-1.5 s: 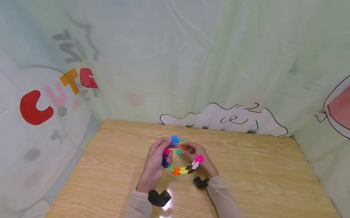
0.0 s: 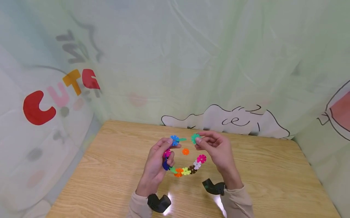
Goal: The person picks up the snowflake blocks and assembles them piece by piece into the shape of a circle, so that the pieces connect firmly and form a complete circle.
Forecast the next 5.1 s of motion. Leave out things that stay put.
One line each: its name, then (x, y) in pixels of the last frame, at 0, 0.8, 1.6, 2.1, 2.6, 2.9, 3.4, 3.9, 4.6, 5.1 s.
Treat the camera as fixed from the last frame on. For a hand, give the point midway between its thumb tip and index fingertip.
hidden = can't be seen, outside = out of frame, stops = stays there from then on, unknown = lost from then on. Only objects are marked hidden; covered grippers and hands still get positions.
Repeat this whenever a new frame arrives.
multicolored snowflake block ring: (184, 159) (185, 160) (184, 159) (183, 157) (183, 156) (182, 155) (181, 152) (180, 153) (184, 159) (186, 160)
teal snowflake block: (196, 139) (192, 142) (189, 142) (186, 136) (185, 136) (183, 134) (181, 131) (184, 136) (177, 142) (178, 142)
orange snowflake block: (185, 151) (185, 151) (185, 151) (185, 151) (188, 154) (197, 143) (195, 137) (193, 139) (192, 139) (188, 142)
right hand: (205, 137) (202, 142) (205, 135) (194, 147) (193, 155) (200, 145) (202, 134) (200, 139) (197, 138) (196, 145)

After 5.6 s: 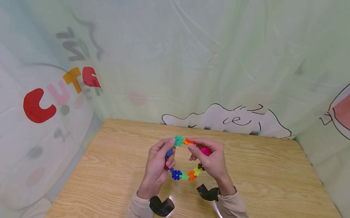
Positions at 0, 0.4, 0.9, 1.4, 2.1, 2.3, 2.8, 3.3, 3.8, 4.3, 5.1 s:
right hand: (197, 144) (198, 145) (198, 145) (196, 148) (204, 138) (210, 136) (210, 144) (211, 146) (210, 149) (209, 145) (209, 145)

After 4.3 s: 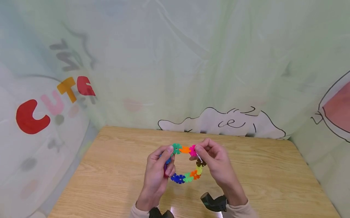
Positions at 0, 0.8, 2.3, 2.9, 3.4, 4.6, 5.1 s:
multicolored snowflake block ring: (184, 164) (185, 164) (195, 143) (190, 152) (189, 158) stops
teal snowflake block: (177, 149) (177, 149) (201, 126) (196, 142) (199, 152) stops
orange snowflake block: (185, 150) (185, 150) (206, 130) (200, 146) (201, 156) stops
left hand: (181, 150) (182, 149) (191, 149) (185, 153) (185, 156) (180, 156) (164, 153)
right hand: (203, 149) (203, 148) (220, 133) (212, 152) (212, 163) (216, 161) (218, 159)

